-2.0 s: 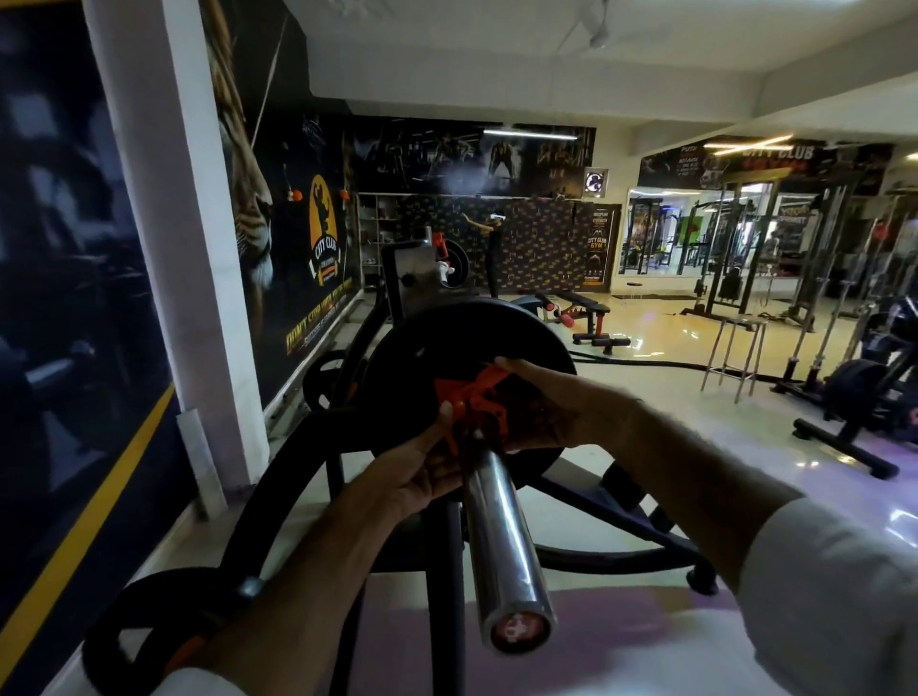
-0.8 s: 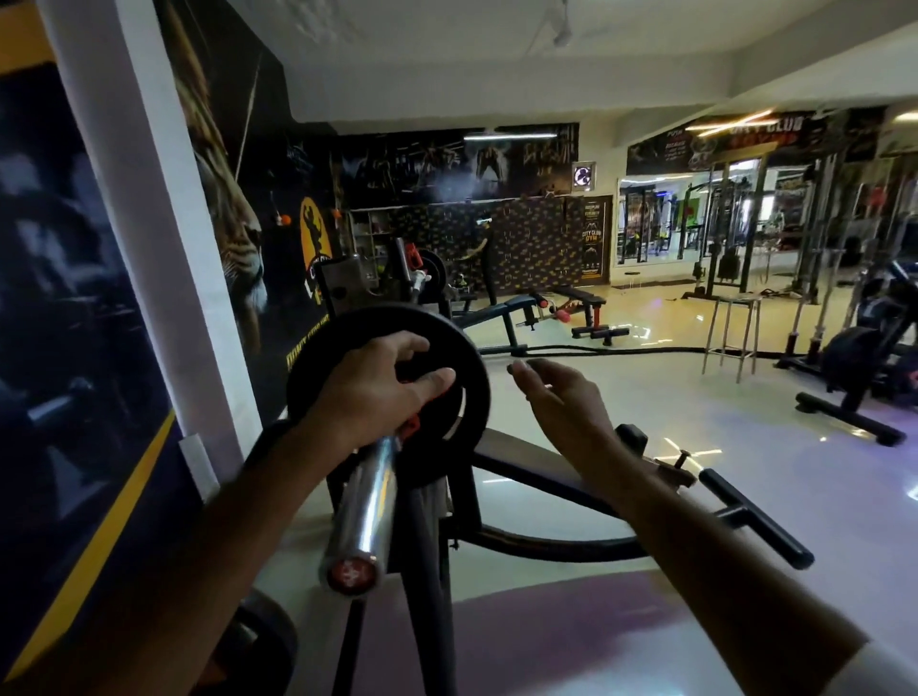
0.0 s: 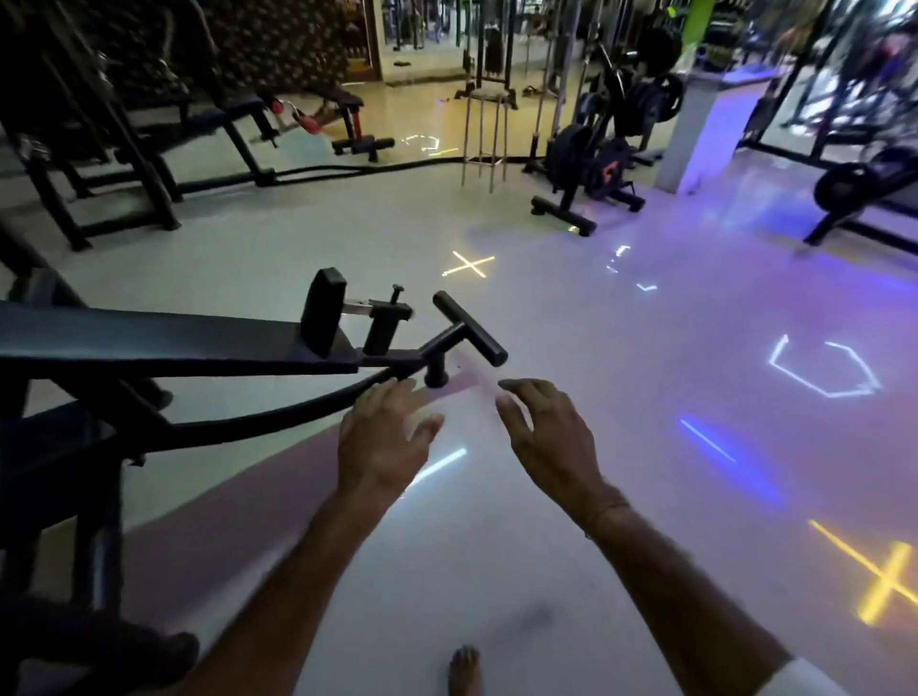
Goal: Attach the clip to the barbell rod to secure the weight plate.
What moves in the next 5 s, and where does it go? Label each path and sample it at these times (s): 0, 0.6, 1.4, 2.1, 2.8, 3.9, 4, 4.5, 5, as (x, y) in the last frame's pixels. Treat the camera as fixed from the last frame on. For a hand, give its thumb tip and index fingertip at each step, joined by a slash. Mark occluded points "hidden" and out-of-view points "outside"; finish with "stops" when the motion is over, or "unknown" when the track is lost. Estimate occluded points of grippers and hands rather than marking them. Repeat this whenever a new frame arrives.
left hand: (440, 418)/(413, 381) (590, 280)/(573, 269) (548, 176)/(531, 177) (437, 140)/(422, 145) (290, 106)/(276, 108) (48, 77)/(31, 81) (27, 77)/(9, 80) outside outside
right hand: (502, 397)/(500, 383) (635, 282)/(631, 286) (572, 166)/(568, 171) (444, 126)/(438, 131) (294, 98)/(287, 104) (39, 72)/(28, 78) (18, 72)/(6, 78) outside outside

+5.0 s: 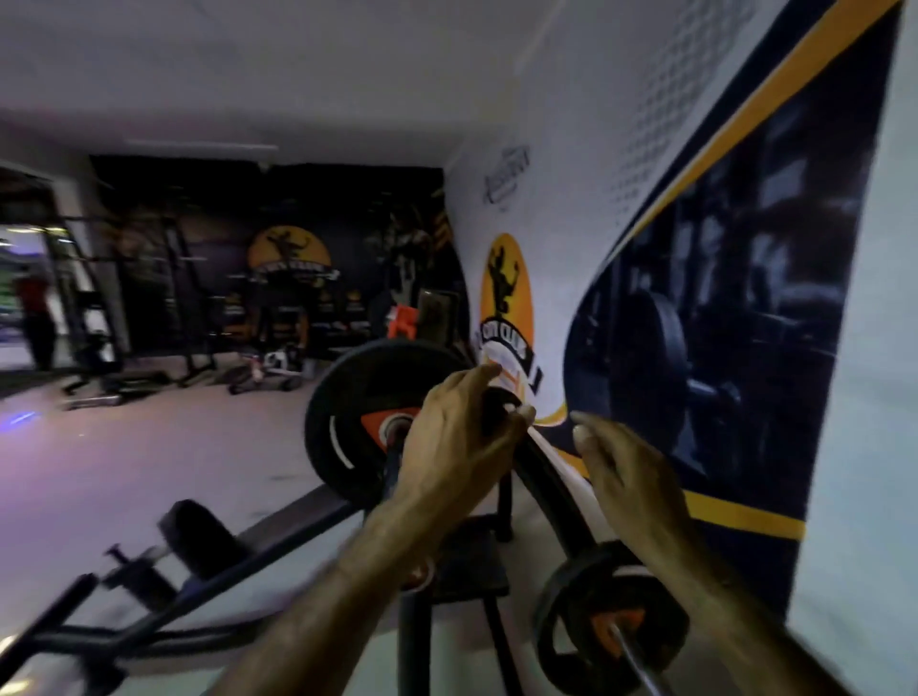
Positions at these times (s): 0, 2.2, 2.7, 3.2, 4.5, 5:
orange barbell collar clip: (403, 324) (376, 331) (414, 504) (415, 573) (402, 436) (408, 439)
right hand: (580, 429)/(566, 418) (379, 322)/(369, 302) (445, 531)/(431, 494) (431, 612)/(431, 578) (423, 439)/(423, 441) unknown

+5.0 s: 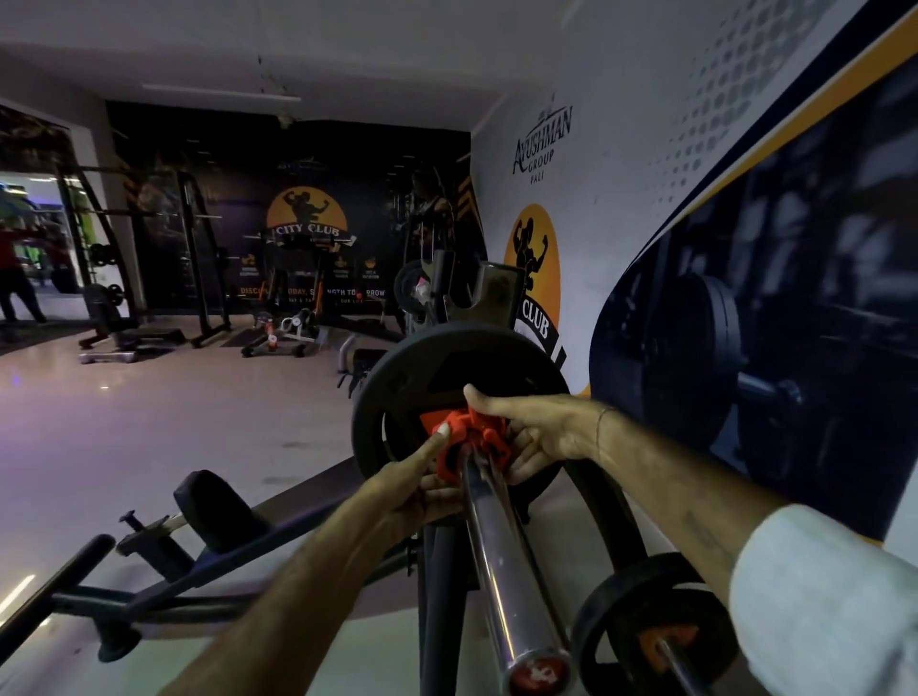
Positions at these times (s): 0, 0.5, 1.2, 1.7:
left hand: (456, 431)/(466, 462) (458, 431)/(462, 462) (453, 427)/(462, 460) (446, 422)/(440, 442)

